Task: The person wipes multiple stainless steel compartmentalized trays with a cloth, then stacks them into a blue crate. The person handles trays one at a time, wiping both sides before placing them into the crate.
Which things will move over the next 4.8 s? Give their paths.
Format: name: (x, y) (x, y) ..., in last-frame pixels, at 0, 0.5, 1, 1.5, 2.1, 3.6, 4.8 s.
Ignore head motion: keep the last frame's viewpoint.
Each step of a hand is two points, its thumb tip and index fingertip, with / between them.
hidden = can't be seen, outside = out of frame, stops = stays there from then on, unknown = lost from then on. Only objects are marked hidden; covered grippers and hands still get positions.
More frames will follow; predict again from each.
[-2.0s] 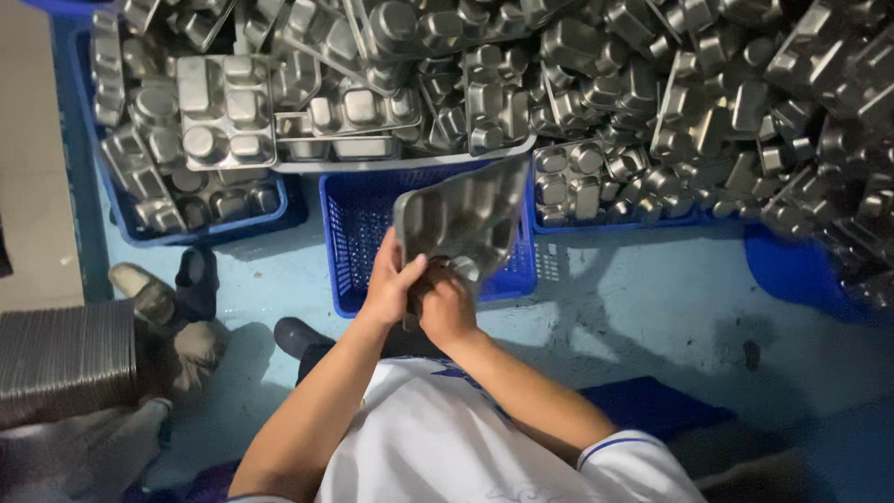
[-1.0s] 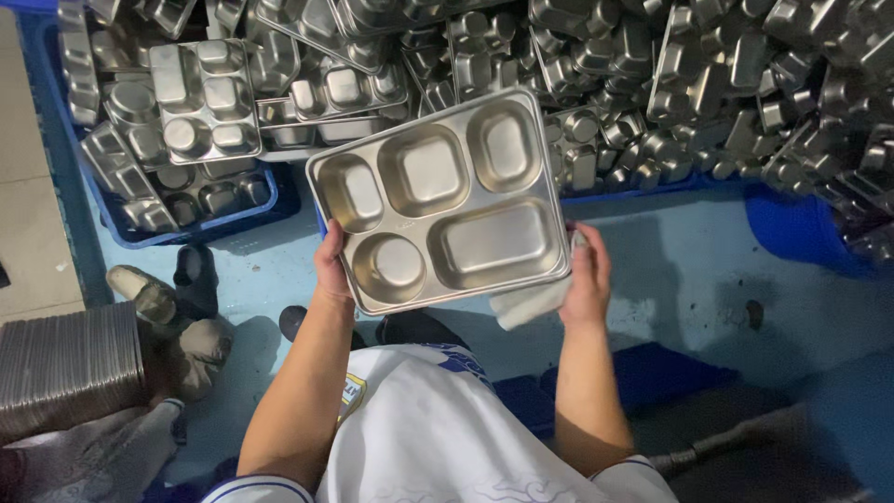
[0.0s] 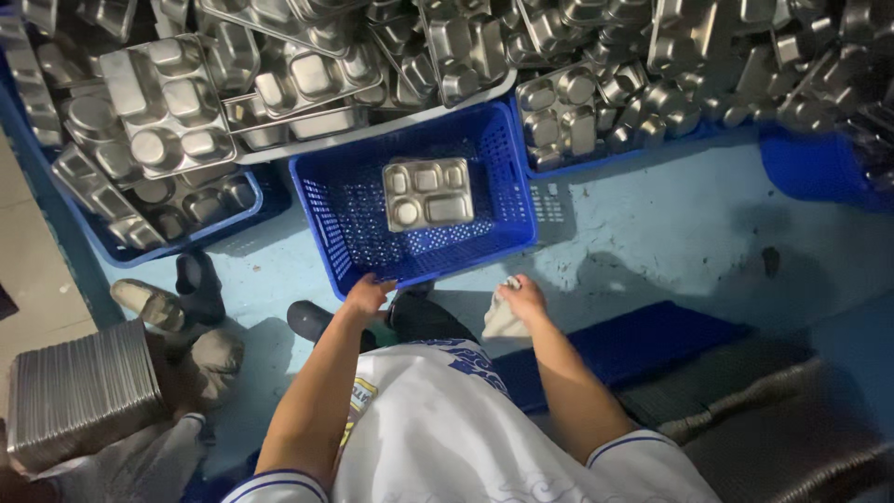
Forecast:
stainless steel compartment tray: (166, 106) (166, 106) (166, 106) (166, 106) (216, 110) (133, 155) (12, 165)
white wiping cloth: (504, 313) (421, 253) (340, 251) (269, 180) (277, 173) (71, 275) (136, 205)
left hand: (396, 283)/(380, 275) (429, 270)/(422, 239) (325, 236)/(324, 245) (242, 185)/(239, 177) (196, 172)/(226, 177) (98, 316)/(164, 176) (4, 304)/(19, 131)
right hand: (496, 285)/(508, 281) (440, 254)/(431, 247) (349, 219)/(356, 204) (292, 175)/(286, 176) (291, 175)/(286, 170) (86, 359)/(44, 260) (131, 304)/(122, 215)

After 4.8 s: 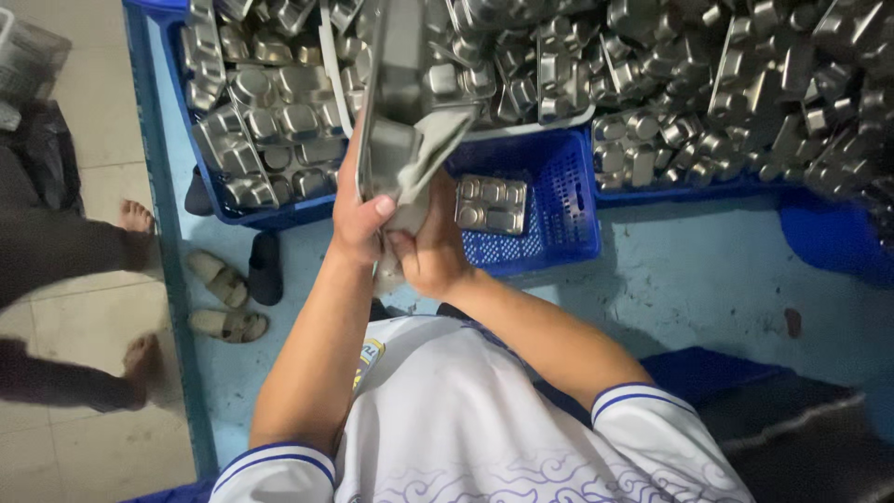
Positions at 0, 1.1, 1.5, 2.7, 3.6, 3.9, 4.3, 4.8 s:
stainless steel compartment tray: (388, 126) (334, 140) (314, 153) (380, 181) (325, 155) (328, 157) (356, 193) (348, 192)
white wiping cloth: (426, 165) (419, 124) (431, 137) (457, 23) (470, 143) (505, 171) (474, 102) (443, 160)
left hand: (382, 204)/(374, 109) (270, 252)/(291, 162) (228, 264)/(261, 177) (293, 303)/(336, 193) (173, 243)/(212, 173) (166, 231)/(209, 165) (228, 217)/(275, 169) (245, 225)/(290, 172)
right hand: (394, 233)/(417, 170) (394, 228)/(419, 155) (467, 165)/(443, 114) (477, 67)/(463, 35) (497, 120)/(482, 109) (492, 103)/(464, 95) (465, 137)/(474, 152) (470, 164)/(467, 153)

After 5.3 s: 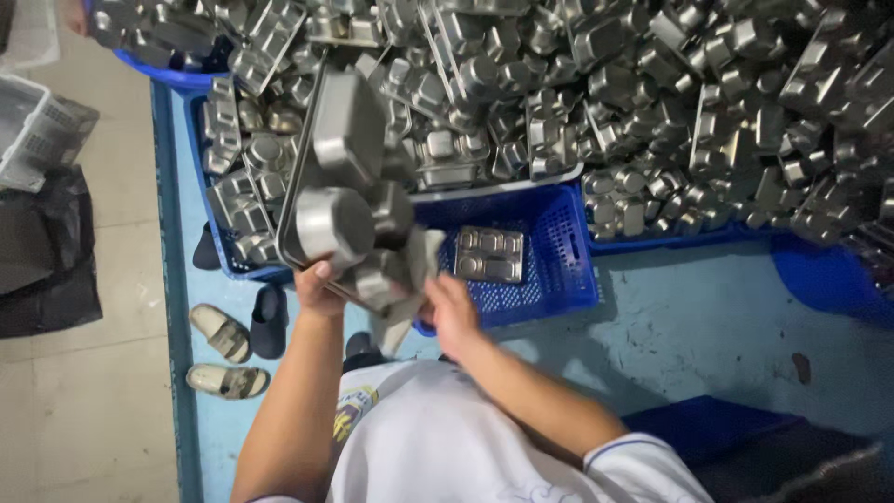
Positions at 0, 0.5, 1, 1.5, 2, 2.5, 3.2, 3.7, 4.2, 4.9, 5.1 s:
stainless steel compartment tray: (489, 254) (489, 254) (489, 254) (489, 254) (489, 254) (489, 254) (489, 254) (489, 254) (489, 254) (448, 266) (454, 275)
stainless steel compartment tray: (346, 189) (431, 200) (410, 188) (456, 234) (445, 287) (444, 291) (424, 280) (408, 290) (402, 285) (420, 285) (425, 291)
white wiping cloth: (413, 284) (517, 250) (500, 311) (444, 305) (475, 323) (463, 292) hidden hidden hidden hidden (419, 292)
left hand: (322, 267)/(330, 215) (424, 327)/(441, 235) (354, 257)/(375, 230) (399, 280)/(395, 240) (434, 302)/(422, 287) (443, 300)/(424, 291) (423, 287)/(411, 281) (403, 290)/(393, 284) (400, 284)/(388, 279) (417, 289)/(408, 278) (424, 300)/(414, 289)
right hand: (433, 277)/(434, 268) (481, 264)/(489, 231) (482, 273)/(488, 256) (436, 347)/(431, 310) (485, 318)/(491, 307) (461, 301)/(467, 297) (415, 281)/(422, 269) (386, 273)/(390, 263) (389, 276)/(392, 268) (413, 285)/(409, 287) (430, 283)/(426, 284)

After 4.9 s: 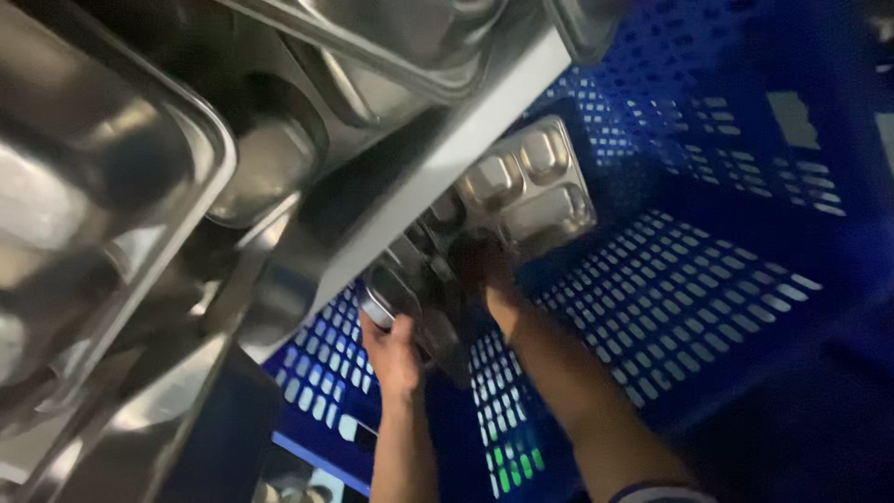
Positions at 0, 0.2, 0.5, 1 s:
stainless steel compartment tray: (511, 193) (535, 205) (583, 192) hidden
stainless steel compartment tray: (415, 296) (434, 302) (474, 357) (668, 289)
white wiping cloth: hidden (473, 248) (559, 278) (745, 326)
left hand: (406, 311)/(385, 286) (430, 329)/(409, 301) (428, 400)/(414, 319) (561, 355)/(502, 309)
right hand: (453, 243)/(450, 244) (490, 227)/(484, 228) (564, 283)/(564, 275) (743, 349)/(747, 343)

